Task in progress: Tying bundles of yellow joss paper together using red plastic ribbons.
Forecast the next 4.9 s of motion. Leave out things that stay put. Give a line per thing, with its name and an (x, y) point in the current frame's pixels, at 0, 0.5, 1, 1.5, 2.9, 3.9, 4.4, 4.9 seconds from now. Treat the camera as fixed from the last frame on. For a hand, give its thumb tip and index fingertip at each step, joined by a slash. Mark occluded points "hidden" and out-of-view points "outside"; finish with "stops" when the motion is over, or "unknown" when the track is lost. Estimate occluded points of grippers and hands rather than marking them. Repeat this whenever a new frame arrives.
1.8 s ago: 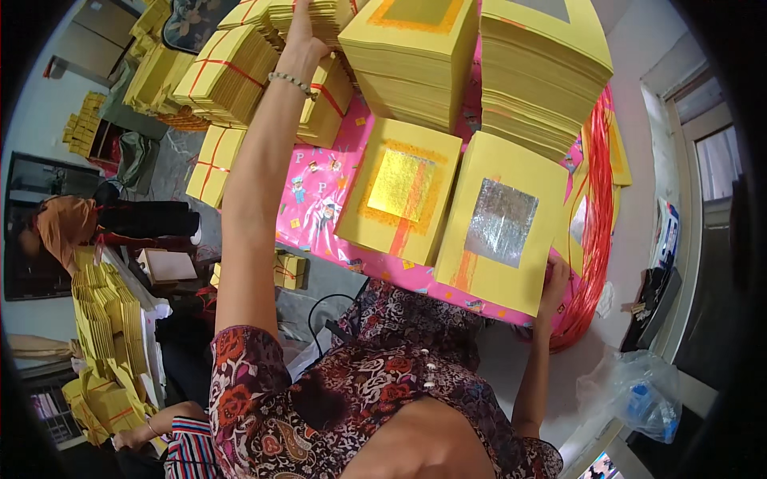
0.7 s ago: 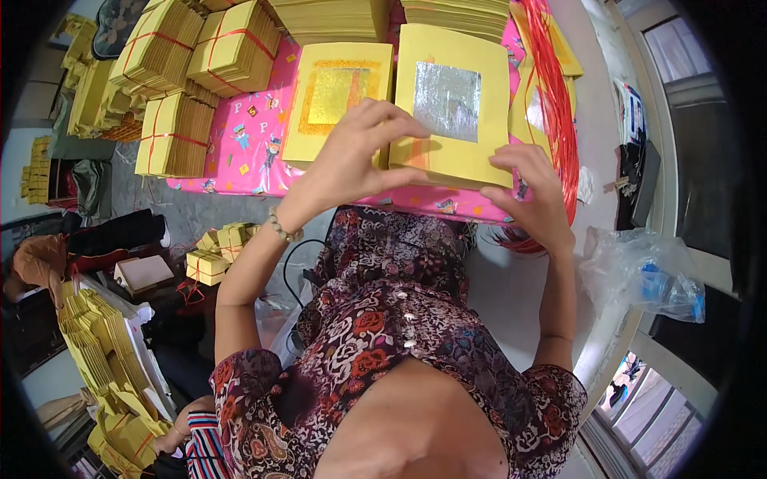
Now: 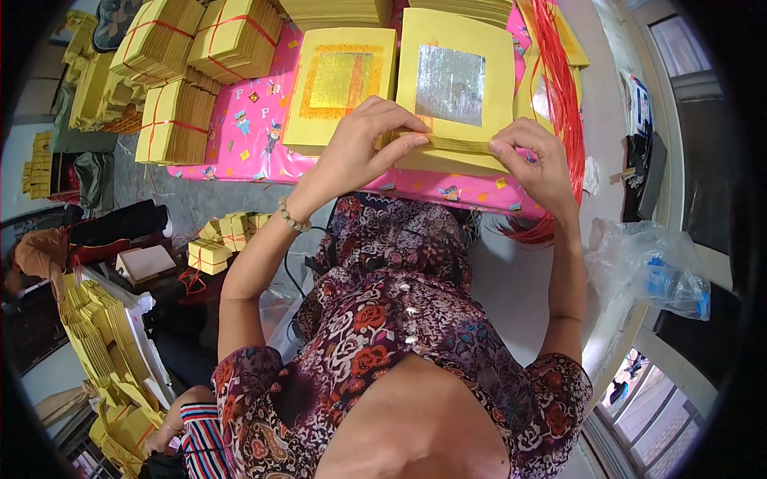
thin sheaf of yellow joss paper with silver foil: (451, 85) (451, 86) (451, 83) (456, 50) (458, 101) (459, 71) stops
left hand: (421, 144)/(418, 130) (423, 136)/(414, 132) (430, 141)/(420, 122) (439, 56)/(425, 16) (433, 144)/(451, 127) (453, 130)/(474, 100) (458, 139)/(479, 98) (455, 141)/(479, 98)
right hand: (498, 146)/(501, 147) (496, 148)/(498, 147) (496, 143)/(504, 143) (502, 52)/(507, 60) (496, 163)/(478, 131) (496, 93)/(495, 93) (510, 55)/(528, 42) (461, 56)/(465, 42)

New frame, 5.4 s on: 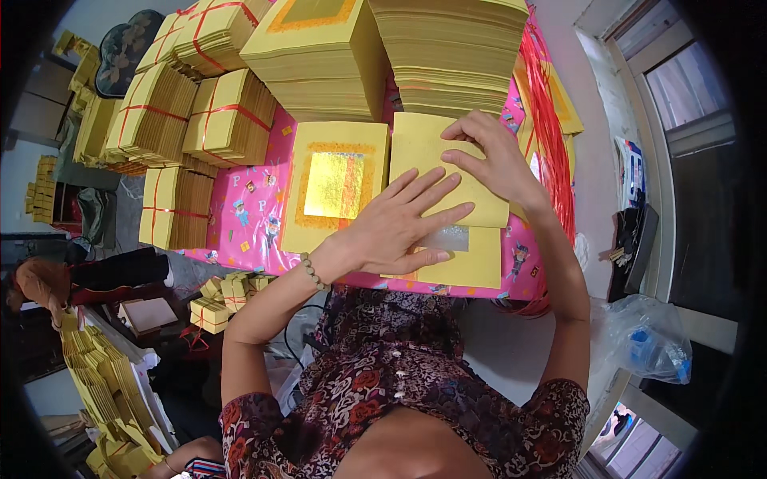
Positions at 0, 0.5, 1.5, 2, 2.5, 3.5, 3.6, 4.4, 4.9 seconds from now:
thin sheaf of yellow joss paper with silver foil: (449, 171) (451, 166) (448, 174) (448, 173) (449, 175) (450, 170) (452, 171) (523, 220) (526, 230)
left hand: (447, 255)/(470, 206) (447, 256)/(468, 204) (445, 255)/(465, 202) (443, 252)/(462, 197) (414, 253)/(437, 209) (398, 196)/(395, 163) (401, 195)/(398, 164) (407, 230)/(416, 210) (418, 273)/(423, 239)
right hand: (448, 155)/(454, 139) (473, 205)/(481, 194) (478, 220)/(485, 217) (464, 214)/(474, 209) (456, 217)/(474, 214) (490, 192)/(499, 176) (492, 191)/(500, 175) (553, 229)/(557, 222) (508, 260)/(518, 240)

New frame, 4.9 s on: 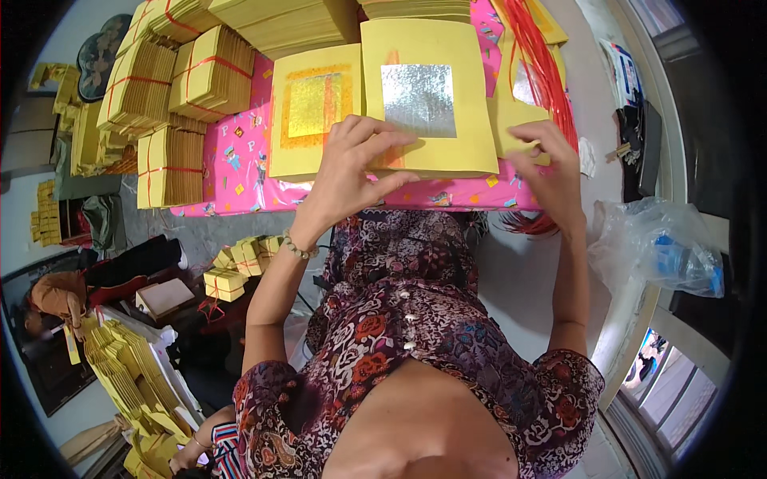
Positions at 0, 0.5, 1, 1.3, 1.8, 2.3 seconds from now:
thin sheaf of yellow joss paper with silver foil: (419, 99) (408, 99) (406, 99) (406, 101) (409, 95) (408, 80)
left hand: (412, 178)/(411, 139) (410, 179)/(407, 144) (400, 147)/(403, 143) (402, 148)/(405, 143) (411, 161)/(409, 142) (410, 137)/(408, 108)
right hand: (508, 157)/(515, 135) (470, 157)/(477, 152) (469, 168)/(477, 152) (469, 171)/(476, 151) (470, 163)/(475, 151) (469, 139)/(468, 123)

